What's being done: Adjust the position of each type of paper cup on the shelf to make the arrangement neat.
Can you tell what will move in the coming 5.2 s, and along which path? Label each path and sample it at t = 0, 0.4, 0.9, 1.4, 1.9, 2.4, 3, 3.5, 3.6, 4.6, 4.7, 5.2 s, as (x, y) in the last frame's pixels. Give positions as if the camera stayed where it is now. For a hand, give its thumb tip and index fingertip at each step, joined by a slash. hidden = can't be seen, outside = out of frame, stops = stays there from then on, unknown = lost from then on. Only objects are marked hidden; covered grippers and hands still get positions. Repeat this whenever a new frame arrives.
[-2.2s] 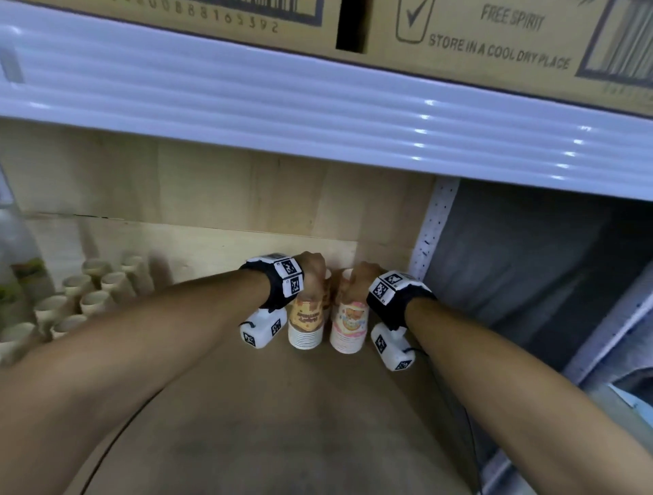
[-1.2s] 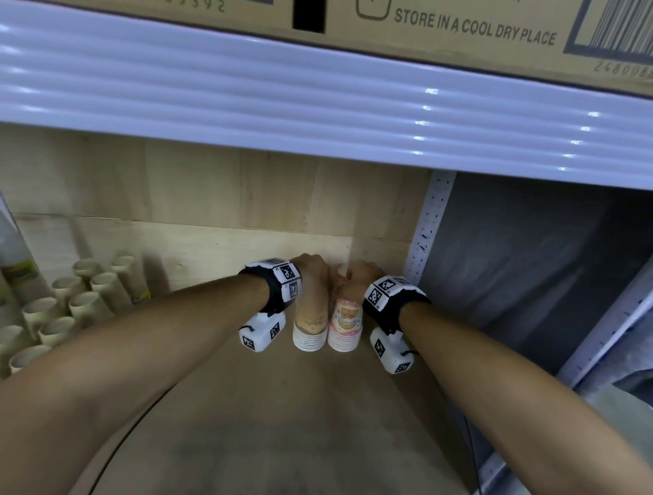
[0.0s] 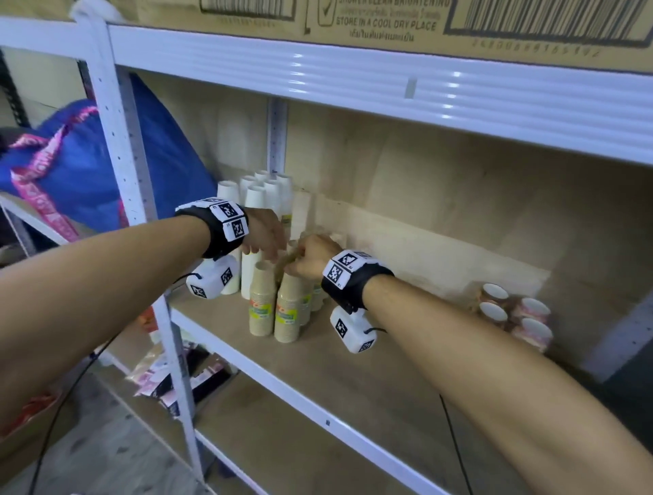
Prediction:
brown paper cup stack: (262, 300) (259, 303) (262, 309) (334, 284) (378, 262) (392, 266) (393, 262) hidden hidden (390, 254) stops
brown paper cup stack: (289, 307) (284, 310) (289, 313) (361, 292) (402, 271) (411, 272) (410, 270) hidden hidden (392, 245) stops
brown paper cup stack: hidden hidden hidden (276, 287) (276, 287) (276, 287) (276, 287) (276, 287) (276, 287) (266, 282) (267, 283) (299, 282)
brown paper cup stack: hidden hidden hidden (300, 293) (300, 293) (300, 293) (300, 293) (300, 293) (300, 293) (290, 289) (289, 288) (331, 291)
left hand: (275, 267)/(281, 253) (271, 283)/(280, 270) (275, 280)/(281, 271) (343, 254)/(350, 249) (388, 242)/(391, 239) (403, 248)/(405, 244) (409, 240)/(405, 236) (344, 228)/(340, 224) (322, 227)/(321, 225) (282, 264)/(287, 260) (283, 265)/(288, 260) (319, 261)/(325, 258)
right hand: (285, 269)/(297, 267) (275, 276)/(285, 272) (288, 284)/(292, 274) (367, 266)/(372, 255) (413, 254)/(413, 249) (424, 253)/(421, 251) (421, 243)/(424, 235) (349, 236)/(351, 229) (330, 238)/(332, 232) (293, 269)/(300, 257) (295, 270)/(301, 260) (339, 272)/(348, 262)

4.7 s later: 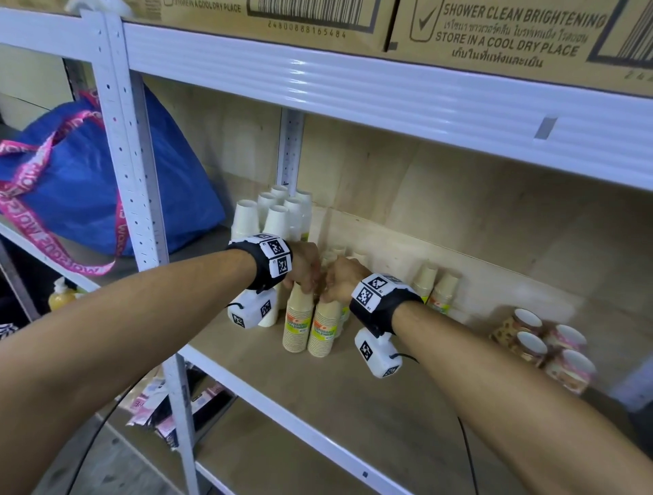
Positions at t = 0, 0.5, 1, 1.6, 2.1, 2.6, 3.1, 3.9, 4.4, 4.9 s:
brown paper cup stack: (297, 319) (337, 320) (390, 288) (410, 276) (413, 275) (413, 275) (409, 260) stops
brown paper cup stack: (323, 326) (373, 329) (431, 321) (451, 299) (454, 296) (458, 291) (450, 282) stops
brown paper cup stack: hidden (312, 311) (312, 311) (312, 311) (312, 311) (312, 311) (312, 311) (312, 302) (313, 304) (347, 303)
brown paper cup stack: hidden hidden (333, 312) (333, 312) (333, 312) (333, 312) (333, 312) (336, 308) (336, 311) (374, 311)
left hand: (309, 293)/(312, 287) (350, 291)/(355, 286) (393, 268)/(402, 263) (409, 261)/(413, 260) (411, 259)/(416, 260) (408, 259)/(417, 259) (401, 247)/(406, 237) (325, 270)/(332, 262) (322, 275)/(330, 269) (357, 275)/(366, 271)
right hand: (323, 300)/(328, 288) (371, 302)/(379, 290) (428, 301)/(440, 299) (441, 294)/(448, 286) (442, 290)/(448, 281) (444, 292)/(447, 283) (429, 273)/(434, 265) (334, 274)/(339, 271) (337, 285)/(343, 282) (375, 285)/(381, 276)

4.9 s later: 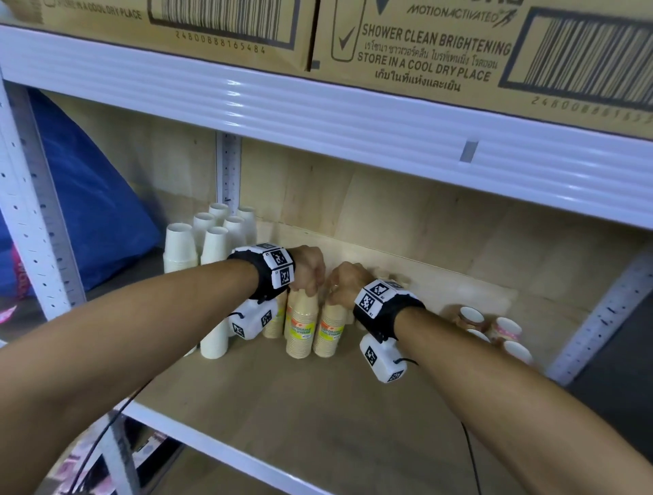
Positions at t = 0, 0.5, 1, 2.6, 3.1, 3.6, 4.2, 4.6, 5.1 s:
brown paper cup stack: (301, 322) (340, 309) (348, 307) hidden (354, 279) hidden hidden hidden hidden
brown paper cup stack: (331, 327) (366, 315) (370, 314) hidden (375, 291) hidden hidden hidden hidden
brown paper cup stack: (273, 318) (273, 318) (273, 318) (277, 307) (275, 310) (292, 309) (336, 318) (341, 322) (341, 324)
brown paper cup stack: hidden (298, 328) (298, 328) (299, 309) (298, 314) (318, 315) (360, 330) stops
left hand: (309, 293)/(318, 287) (347, 282)/(354, 274) (360, 278)/(365, 272) (294, 271)/(292, 262) (285, 279)/(285, 274) (298, 278)/(301, 272) (347, 293)/(348, 287) (351, 299)/(353, 290) (356, 297)/(358, 291)
right hand: (328, 301)/(334, 291) (366, 290)/(373, 279) (369, 288)/(375, 283) (302, 276)/(307, 269) (296, 280)/(301, 276) (320, 285)/(324, 277) (359, 299)/(365, 297) (364, 303)/(372, 299) (366, 301)/(371, 297)

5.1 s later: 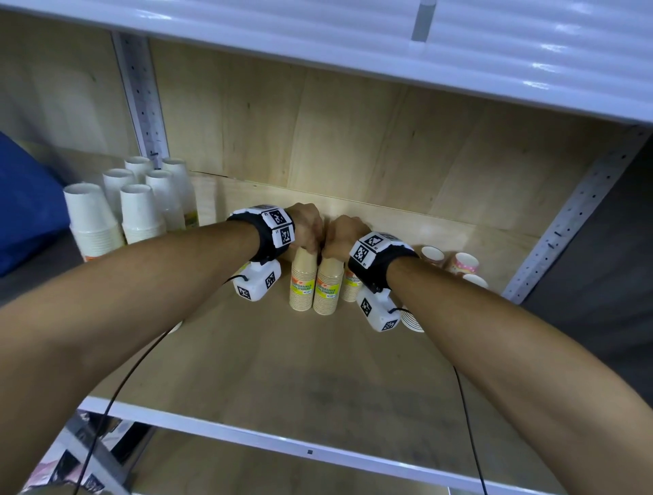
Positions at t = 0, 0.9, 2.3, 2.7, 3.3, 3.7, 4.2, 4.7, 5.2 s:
brown paper cup stack: (328, 285) (318, 268) stops
brown paper cup stack: hidden (238, 256) hidden (277, 303) (324, 302) stops
brown paper cup stack: hidden (262, 256) (277, 288) (312, 292) (359, 298) stops
left hand: (314, 250)/(316, 244) (250, 215)/(247, 190) unknown
right hand: (325, 253)/(331, 248) (260, 221)/(265, 203) (273, 255)/(274, 239) unknown

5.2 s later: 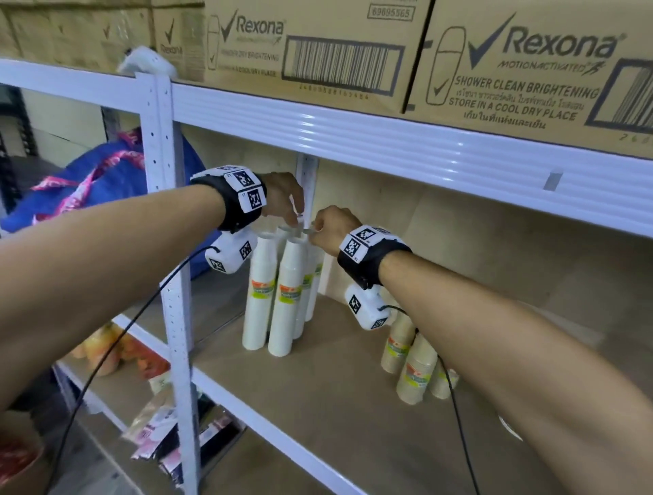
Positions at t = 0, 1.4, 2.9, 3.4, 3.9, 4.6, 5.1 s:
tall white paper cup stack: (260, 292) (276, 303) (359, 263) (359, 264) (359, 264) (366, 230) (366, 230)
tall white paper cup stack: (288, 297) (307, 311) (378, 273) (377, 271) (376, 270) (387, 240) (387, 240)
tall white paper cup stack: (301, 243) (301, 243) (301, 243) (301, 243) (301, 243) (301, 243) (263, 262)
tall white paper cup stack: (317, 254) (317, 254) (317, 254) (317, 254) (317, 254) (317, 254) (290, 277)
left hand: (296, 225)/(300, 213) (294, 250)/(302, 243) (372, 231)/(379, 223) unknown
right hand: (311, 235)/(319, 232) (313, 257)/(327, 247) (386, 238)/(395, 237) unknown

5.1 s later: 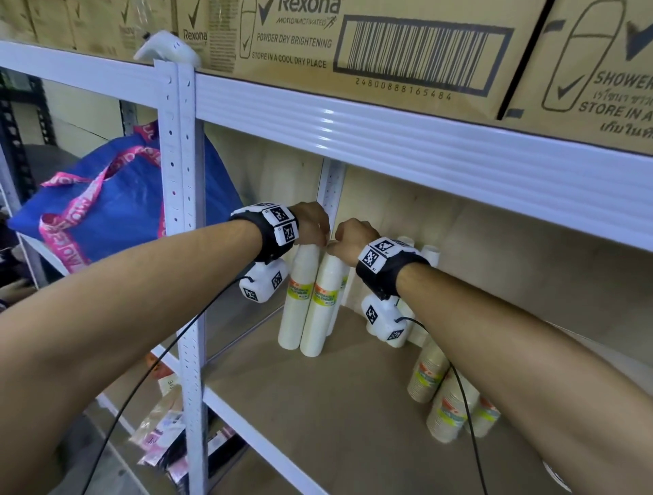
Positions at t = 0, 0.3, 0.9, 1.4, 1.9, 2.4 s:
tall white paper cup stack: (298, 295) (297, 299) (325, 303) (370, 294) (383, 295) (384, 297)
tall white paper cup stack: (322, 303) (322, 305) (350, 309) (392, 305) (404, 308) (404, 309)
left hand: (324, 238)/(324, 233) (316, 250)/(323, 241) (345, 250)/(348, 240) (391, 249)/(395, 241) (405, 253)/(409, 242) (408, 258)/(412, 247)
right hand: (334, 249)/(344, 249) (326, 255)/(334, 243) (357, 253)/(368, 246) (400, 252)/(411, 246) (413, 261)/(424, 253) (411, 263)/(423, 256)

